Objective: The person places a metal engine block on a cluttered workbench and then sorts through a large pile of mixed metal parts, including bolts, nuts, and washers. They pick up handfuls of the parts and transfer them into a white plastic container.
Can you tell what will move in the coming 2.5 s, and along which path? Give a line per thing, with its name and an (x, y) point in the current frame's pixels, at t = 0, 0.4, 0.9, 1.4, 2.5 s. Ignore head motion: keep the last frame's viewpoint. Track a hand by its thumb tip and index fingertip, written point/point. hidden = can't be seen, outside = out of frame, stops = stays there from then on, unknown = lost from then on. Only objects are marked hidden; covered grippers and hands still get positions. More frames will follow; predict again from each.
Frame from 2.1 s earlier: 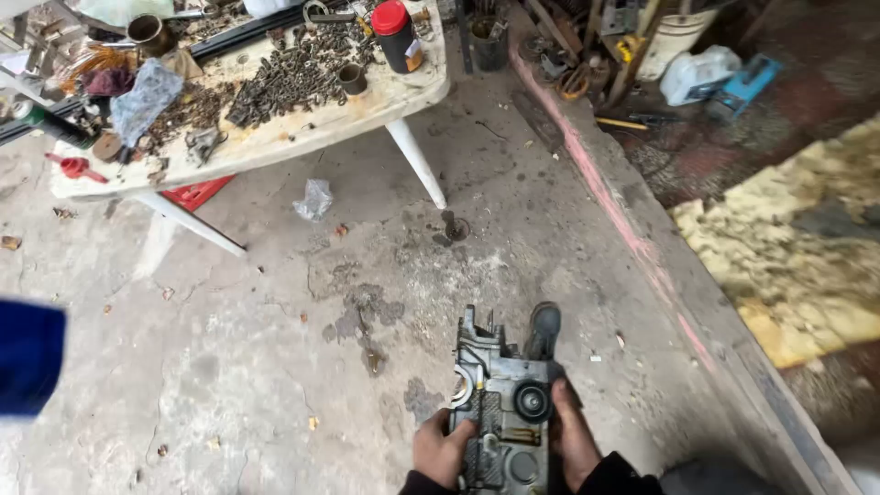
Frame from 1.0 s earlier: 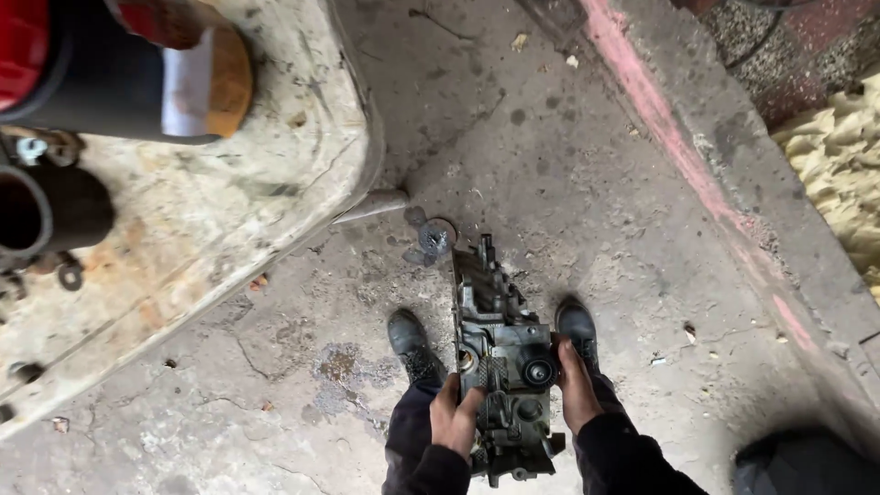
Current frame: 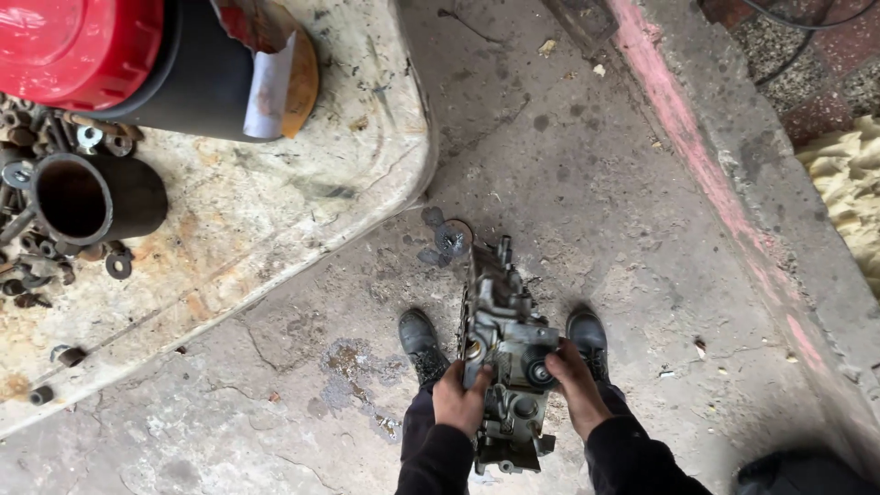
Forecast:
metal engine block: (506, 364) (488, 340) (476, 307) (440, 271) (422, 256)
left hand: (486, 366)/(471, 365) (472, 335)/(452, 319) (451, 293)/(438, 289) (397, 257)/(388, 241) (367, 231)/(372, 236)
right hand: (548, 355)/(543, 344) (547, 340)/(557, 328) (516, 308)/(512, 298) (457, 264)/(470, 263) (424, 234)/(460, 238)

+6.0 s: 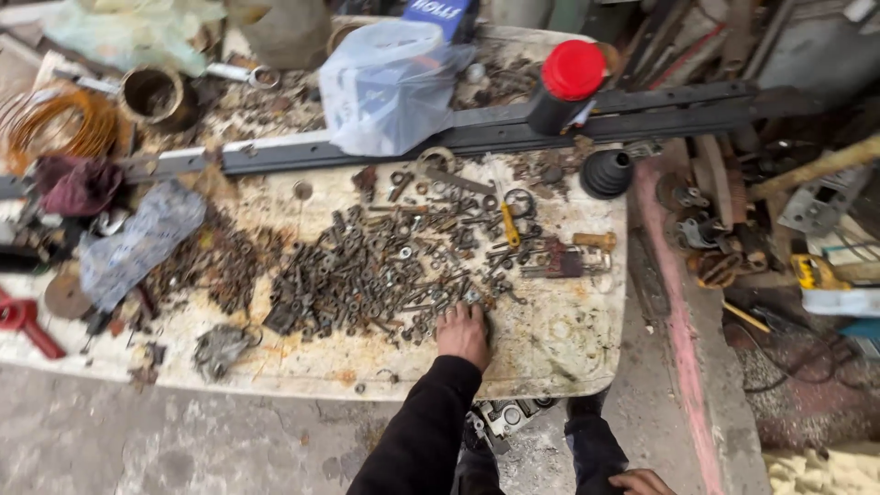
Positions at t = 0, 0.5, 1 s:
short steel pipe sleeve: (474, 319) (395, 329) (239, 151)
left hand: (483, 338)/(474, 311) (414, 350)/(388, 305) (250, 155)/(216, 118)

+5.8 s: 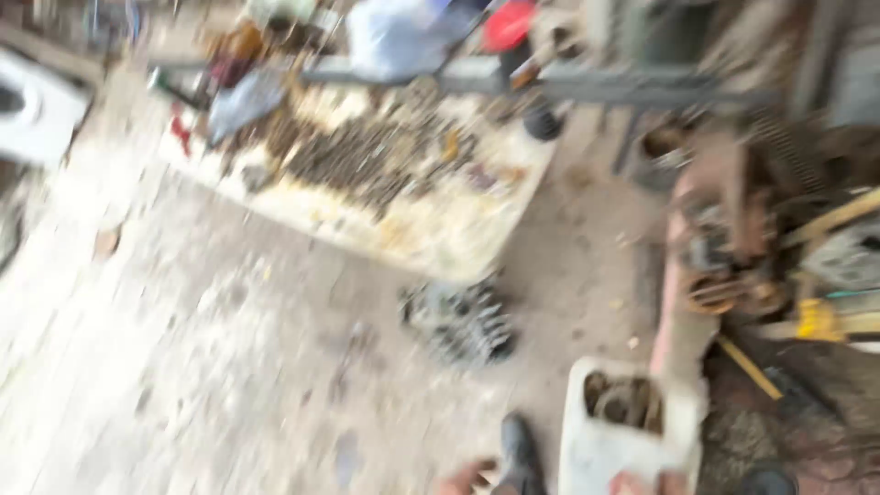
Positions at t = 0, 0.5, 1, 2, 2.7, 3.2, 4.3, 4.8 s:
white cut-open plastic container: hidden (512, 282) (504, 249) (483, 261) stops
dirty grey rag: (257, 177) (257, 177) (257, 177) (271, 140) (321, 167) (371, 38) (352, 52) (351, 67)
crumpled clear plastic bag: (245, 104) (245, 104) (245, 104) (245, 104) (260, 72) (278, 61) outside outside
blue Rolli cardboard box: hidden outside outside outside outside outside (451, 60) (427, 90)
white plastic shopping bag: (399, 34) (399, 34) (399, 34) (399, 34) (399, 34) (399, 34) (386, 69) (405, 123)

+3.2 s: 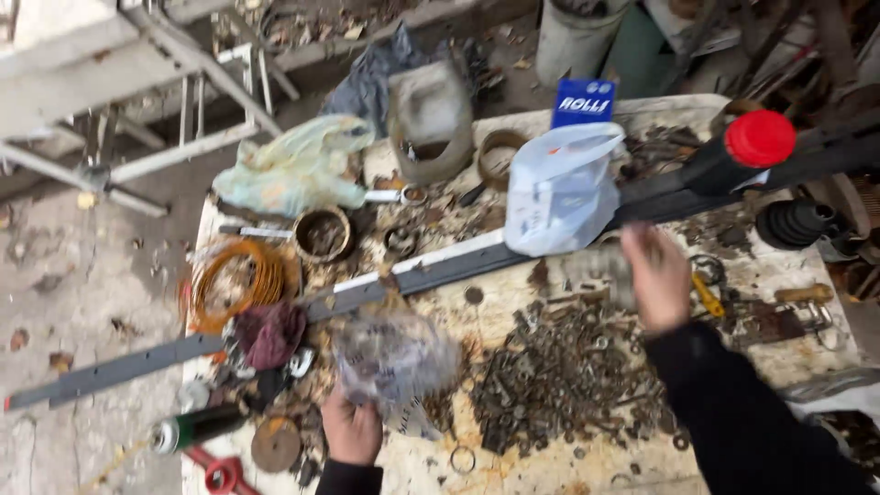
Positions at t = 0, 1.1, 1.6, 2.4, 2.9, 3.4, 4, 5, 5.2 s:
dirty grey rag: (598, 272) (607, 310) (617, 331) (632, 365) (595, 342) (595, 355) (594, 371) (716, 260) (834, 118)
crumpled clear plastic bag: (395, 360) (644, 98) (525, 145) (601, 294) (546, 306) (509, 311) (501, 309) hidden hidden
blue Rolli cardboard box: (583, 104) (548, 203) (487, 239) (505, 209) (446, 284) (441, 305) (478, 297) (527, 246) (558, 111)
white plastic shopping bag: (561, 190) (544, 275) (556, 312) (551, 352) (550, 322) (567, 305) (552, 309) (602, 304) (631, 214)
left hand: (368, 392)/(373, 375) (555, 106)/(573, 76) (514, 170)/(521, 167) (564, 265)/(565, 247) (514, 309)/(522, 283) (485, 349)/(483, 314) (483, 364)/(478, 327) (588, 285)/(575, 283) (632, 171)/(618, 172)
right hand: (625, 235)/(632, 237) (564, 334)/(567, 325) (542, 362)/(544, 354) (570, 364)/(573, 358) (552, 331)/(558, 319) (514, 341)/(509, 325) (562, 392)/(569, 352) (632, 297)/(640, 289) (685, 172)/(703, 161)

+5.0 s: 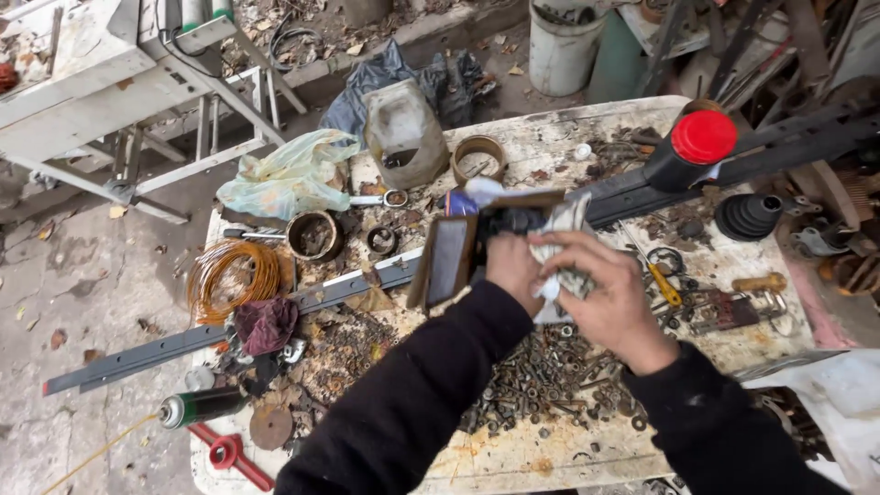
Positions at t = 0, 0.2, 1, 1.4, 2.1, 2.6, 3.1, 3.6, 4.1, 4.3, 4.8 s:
dirty grey rag: (567, 247) (619, 138) (659, 255) (610, 383) (541, 459) outside outside outside outside outside outside
blue Rolli cardboard box: (484, 245) (507, 121) (527, 143) (527, 171) stops
white plastic shopping bag: (550, 296) (576, 212) (584, 186) (568, 200) stops
brown paper scrap: (371, 297) (371, 297) (371, 297) (371, 297) (371, 297) (376, 285) (343, 251) stops
rusty red-handled pliers: hidden hidden hidden hidden hidden hidden (325, 419) (311, 413) (292, 412) (230, 434) (221, 439)
left hand: (532, 278)/(520, 276) (564, 175)/(553, 176) (540, 202)/(538, 190) (497, 299)/(498, 291) (345, 304)/(323, 286) (369, 296)/(370, 292) (313, 374)/(308, 367) (340, 420)/(327, 433) (303, 444)/(311, 435) (248, 461)/(258, 453) outside
right hand: (543, 284)/(547, 277) (575, 176)/(587, 166) (639, 260)/(653, 250) (598, 390)/(601, 384) (545, 462)/(550, 453) outside outside outside outside outside (428, 480)/(411, 479)

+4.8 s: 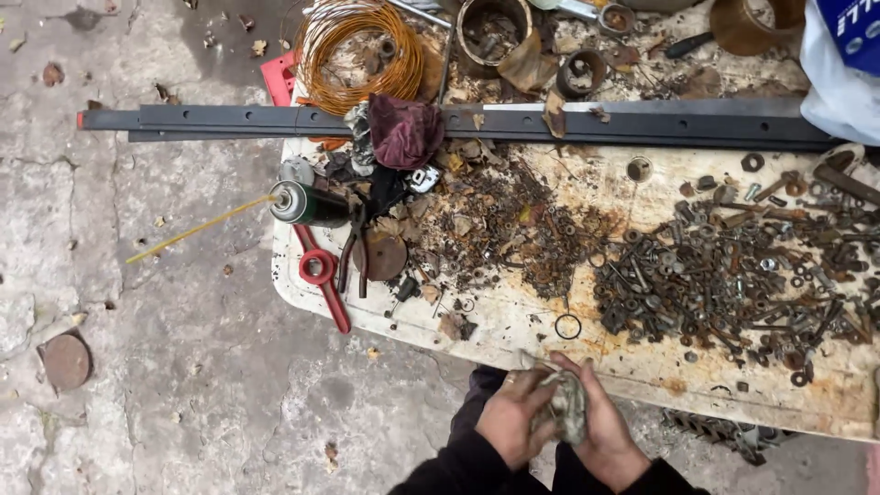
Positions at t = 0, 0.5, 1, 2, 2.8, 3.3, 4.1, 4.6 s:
dirty grey rag: (561, 399) (533, 395) (380, 244) (481, 249) hidden hidden hidden hidden
handful of rusty bolts: hidden hidden hidden hidden hidden (675, 276) (846, 350) outside
small bunch of nuts and washers: hidden hidden hidden hidden hidden (725, 344) (767, 359) outside
left hand: (547, 411)/(537, 373) (516, 420)/(526, 370) (407, 286)/(391, 244) (678, 333)/(675, 280) (664, 317)/(670, 280) (671, 285)/(680, 269) (849, 370)/(846, 362) outside
right hand: (589, 365)/(554, 357) (529, 394)/(520, 382) (585, 409)/(585, 399) (717, 359)/(743, 343) (723, 371)/(775, 359) (706, 352)/(725, 338) (778, 363)/(773, 352) outside

